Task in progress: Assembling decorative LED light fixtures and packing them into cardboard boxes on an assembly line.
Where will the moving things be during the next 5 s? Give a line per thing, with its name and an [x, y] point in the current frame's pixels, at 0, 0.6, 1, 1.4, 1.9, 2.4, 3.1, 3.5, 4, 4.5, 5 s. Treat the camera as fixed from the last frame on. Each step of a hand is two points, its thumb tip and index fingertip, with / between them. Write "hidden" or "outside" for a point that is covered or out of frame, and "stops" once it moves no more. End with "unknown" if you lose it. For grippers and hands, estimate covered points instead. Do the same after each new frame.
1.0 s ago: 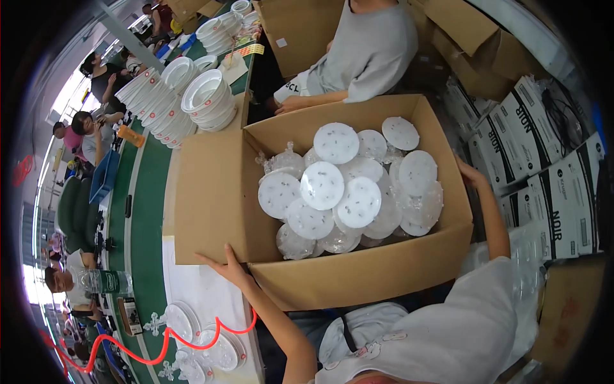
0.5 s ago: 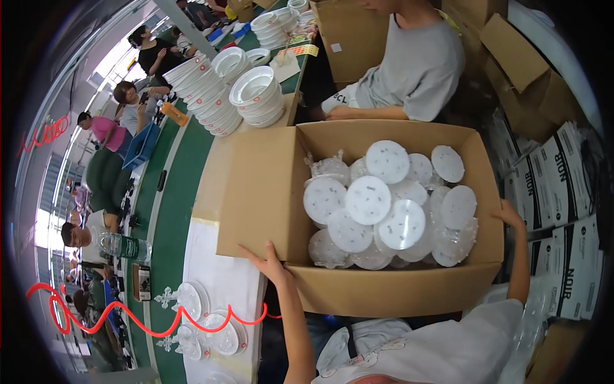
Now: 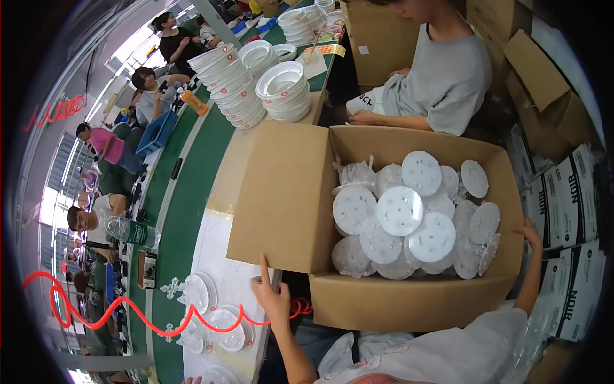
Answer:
left hand: [288, 280]/[265, 256] [291, 259]/[280, 242] [296, 261]/[288, 241] [298, 263]/[291, 242] [300, 261]/[297, 239] [305, 263]/[300, 239] [318, 263]/[307, 239] [317, 262]/[308, 239] [326, 262]/[314, 238] stops

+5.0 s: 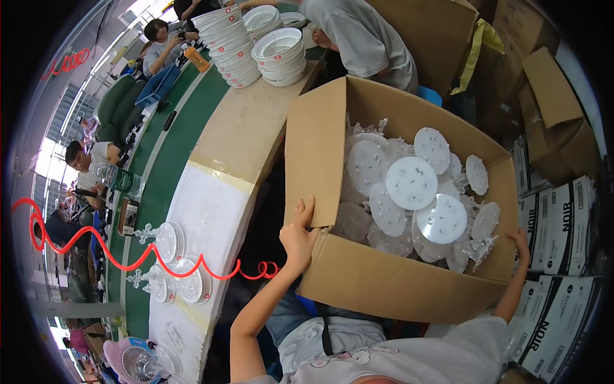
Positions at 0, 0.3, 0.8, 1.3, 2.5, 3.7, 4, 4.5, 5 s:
left hand: [316, 227]/[310, 196] [328, 222]/[321, 196] [316, 222]/[310, 198] [300, 226]/[294, 210] [323, 278]/[306, 263] [305, 267]/[301, 263] [297, 273]/[296, 273] [294, 271]/[296, 275] [277, 292]/[279, 293]
right hand: [508, 232]/[508, 228] [508, 232]/[508, 228] [510, 229]/[509, 226] [515, 221]/[518, 217] [492, 291]/[488, 281] unknown

